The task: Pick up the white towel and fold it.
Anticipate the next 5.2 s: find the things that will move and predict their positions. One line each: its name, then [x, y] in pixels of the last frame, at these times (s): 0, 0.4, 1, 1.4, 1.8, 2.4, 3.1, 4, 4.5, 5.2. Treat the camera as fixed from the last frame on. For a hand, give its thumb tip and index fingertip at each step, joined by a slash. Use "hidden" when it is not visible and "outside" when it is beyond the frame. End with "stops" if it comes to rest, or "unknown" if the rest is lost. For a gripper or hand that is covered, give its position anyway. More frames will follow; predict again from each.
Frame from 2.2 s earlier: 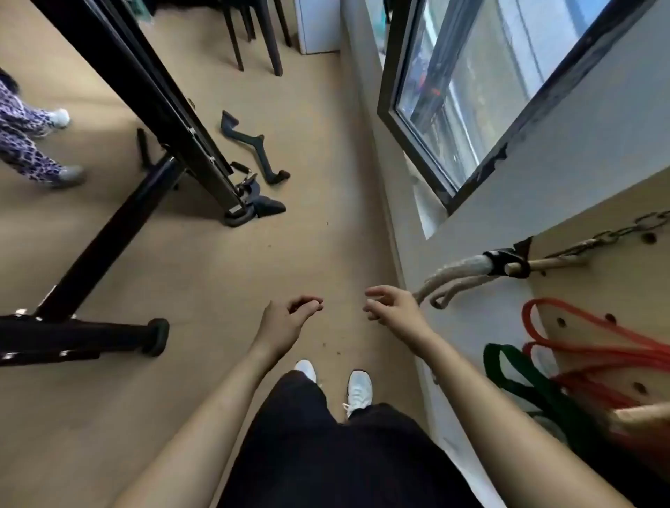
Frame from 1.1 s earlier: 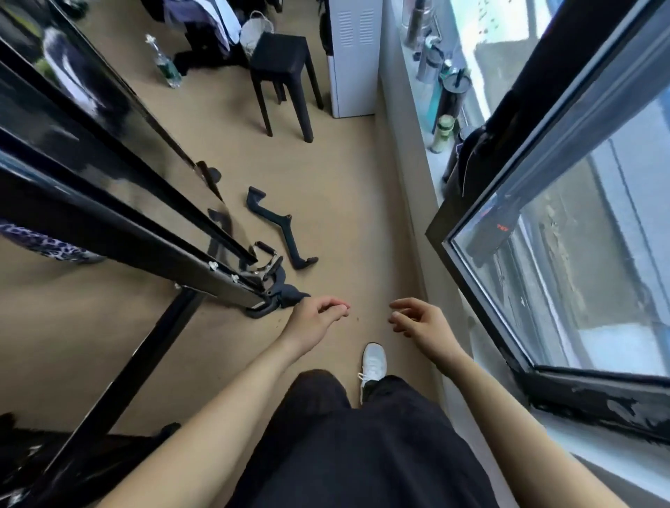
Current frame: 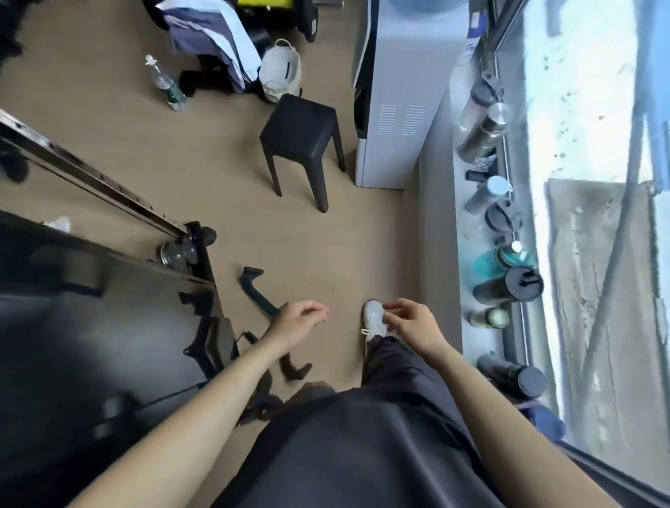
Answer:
white towel: [228, 27] [228, 27] [228, 27] [228, 27] [228, 27] [228, 27] [206, 30] [294, 8] [273, 45] [287, 53]
left hand: [325, 315]/[330, 315] [313, 205]/[318, 216] [201, 87]/[206, 90] [172, 10]/[178, 16] outside outside outside [259, 6]/[252, 13] outside [263, 5]/[266, 9]
right hand: [387, 320]/[382, 315] [362, 198]/[359, 198] [256, 64]/[257, 68] [224, 13]/[222, 14] outside outside [239, 9]/[239, 10] outside outside [287, 8]/[283, 1]

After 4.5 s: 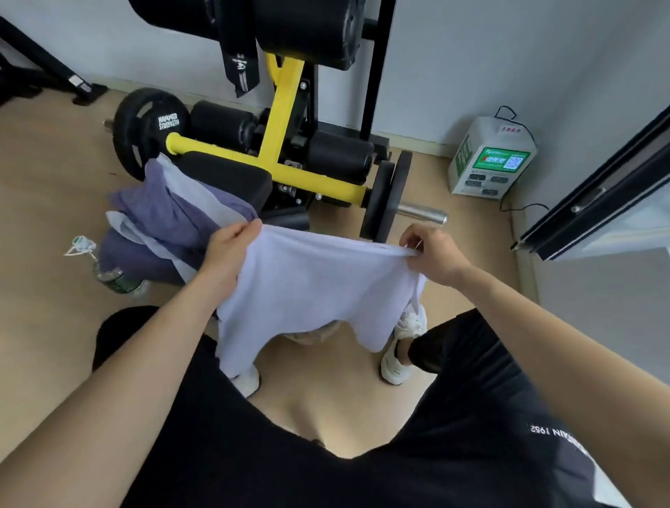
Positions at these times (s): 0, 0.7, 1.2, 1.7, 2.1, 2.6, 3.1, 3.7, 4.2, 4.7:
white towel: [319, 283] [341, 285] [351, 271] [333, 257] [338, 255] [338, 260] [319, 262] [320, 278] [333, 273] [324, 260]
left hand: [259, 219]/[264, 229] [321, 247]/[326, 255] [328, 249]/[327, 251] [321, 231]/[316, 227] [344, 247]/[335, 227] [328, 246]/[332, 229] [314, 224]/[318, 224] [287, 243]/[296, 240] [280, 244]/[291, 244] [266, 238]/[277, 233]
right hand: [417, 261]/[405, 249] [371, 259]/[365, 244] [366, 238]/[364, 237] [361, 230]/[355, 220] [346, 235]/[343, 226] [341, 230]/[347, 233] [338, 253]/[346, 253] [353, 268]/[360, 264] [395, 265]/[391, 262] [375, 246]/[388, 245]

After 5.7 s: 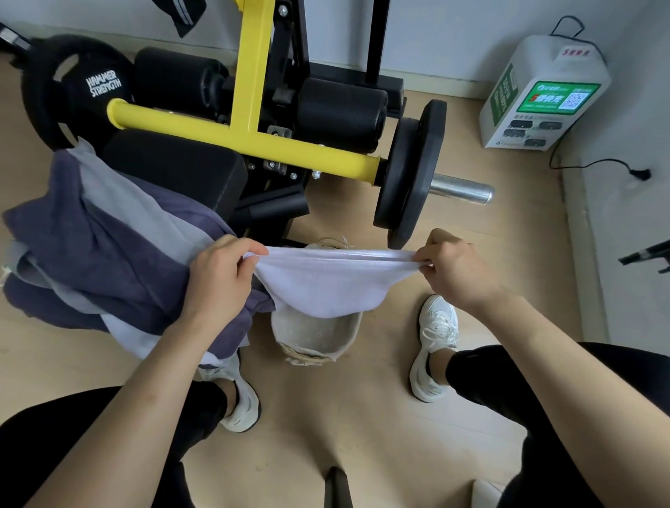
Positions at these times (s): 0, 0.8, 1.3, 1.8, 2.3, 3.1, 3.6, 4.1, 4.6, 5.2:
white towel: [333, 279] [338, 262] [345, 257] [340, 275] [336, 277] [339, 270] [353, 289] [384, 258] [366, 256] [335, 277]
left hand: [246, 258]/[259, 253] [238, 241]/[248, 228] [254, 230]/[261, 226] [328, 251]/[328, 248] [327, 264]/[351, 249] [328, 248]/[322, 244] [337, 273]/[337, 254] [337, 310]/[326, 305] [307, 259]/[304, 268] [321, 262]/[322, 252]
right hand: [432, 264]/[417, 263] [425, 236]/[435, 235] [433, 217]/[440, 225] [360, 245]/[359, 250] [348, 257]/[355, 248] [370, 267]/[365, 240] [357, 260]/[336, 239] [431, 220]/[416, 200] [442, 235]/[424, 205] [357, 289]/[337, 255]

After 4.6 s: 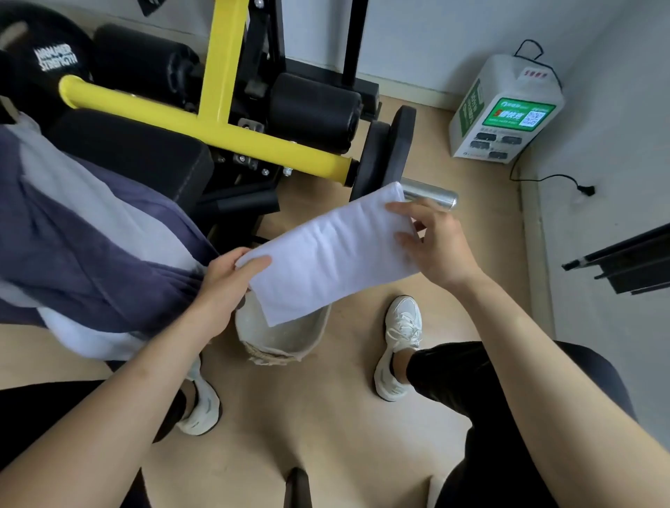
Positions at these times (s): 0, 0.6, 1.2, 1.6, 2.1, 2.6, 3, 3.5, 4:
white towel: [330, 255] [297, 274] [312, 270] [321, 265] [317, 269] [307, 277] [290, 277] [294, 295] [286, 274]
left hand: [270, 256]/[267, 264] [284, 258]/[286, 249] [265, 243]/[263, 236] [285, 251]/[293, 254] [297, 268]/[274, 236] [299, 297]/[294, 242] [316, 284]/[294, 248] [296, 304]/[277, 282] [292, 282]/[268, 272]
right hand: [404, 236]/[388, 206] [320, 287]/[300, 252] [331, 255]/[331, 214] [356, 245]/[338, 221] [339, 292]/[336, 233] [321, 298]/[324, 227] [322, 297]/[302, 265] [293, 318]/[298, 285] [294, 296]/[290, 267]

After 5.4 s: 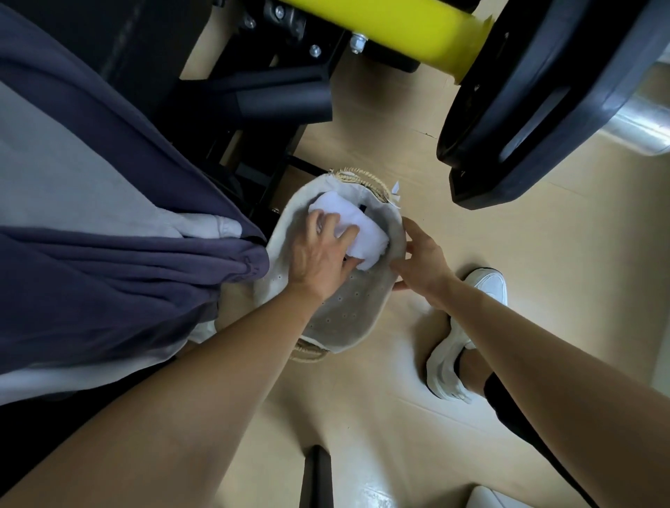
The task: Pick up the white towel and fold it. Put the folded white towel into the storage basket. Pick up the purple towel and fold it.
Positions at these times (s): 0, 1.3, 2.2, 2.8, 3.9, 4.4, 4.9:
purple towel: [105, 288] [105, 288] [125, 166] [344, 278] [358, 316] [383, 324] [405, 270]
left hand: [354, 257]/[346, 232] [222, 291]/[239, 248] outside unknown
right hand: [396, 255]/[388, 223] [312, 203]/[303, 204] outside unknown

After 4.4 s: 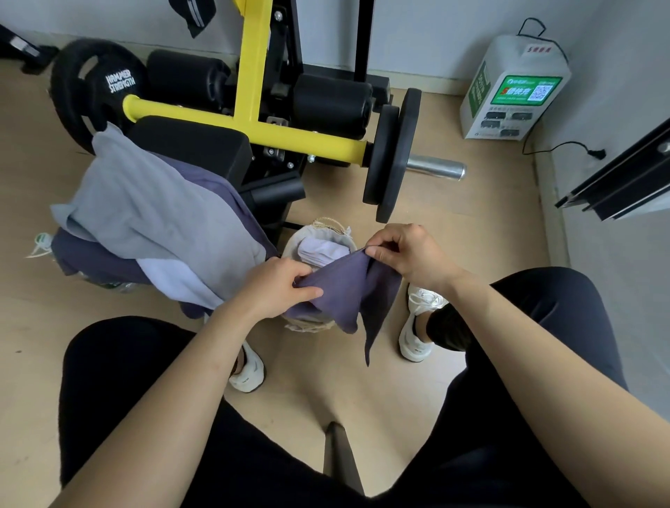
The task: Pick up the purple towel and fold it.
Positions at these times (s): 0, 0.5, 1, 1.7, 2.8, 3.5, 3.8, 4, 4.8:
purple towel: [351, 288] [357, 252] [341, 262] [350, 282] [306, 246] [336, 235] [348, 233] [342, 241] [338, 268]
left hand: [319, 287]/[296, 292] [282, 260]/[287, 256] [303, 233]/[314, 229] [332, 250]/[337, 235] [216, 213]/[216, 209] [246, 219]/[251, 219] [265, 231]/[266, 223] [263, 221]/[262, 218] [338, 244]/[343, 236]
right hand: [370, 250]/[368, 253] [430, 201]/[423, 207] [399, 233]/[387, 219] [346, 236]/[350, 240] [397, 242]/[397, 243] [429, 209]/[429, 213] [436, 204]/[438, 208] [429, 206]/[430, 213] [340, 252]/[348, 252]

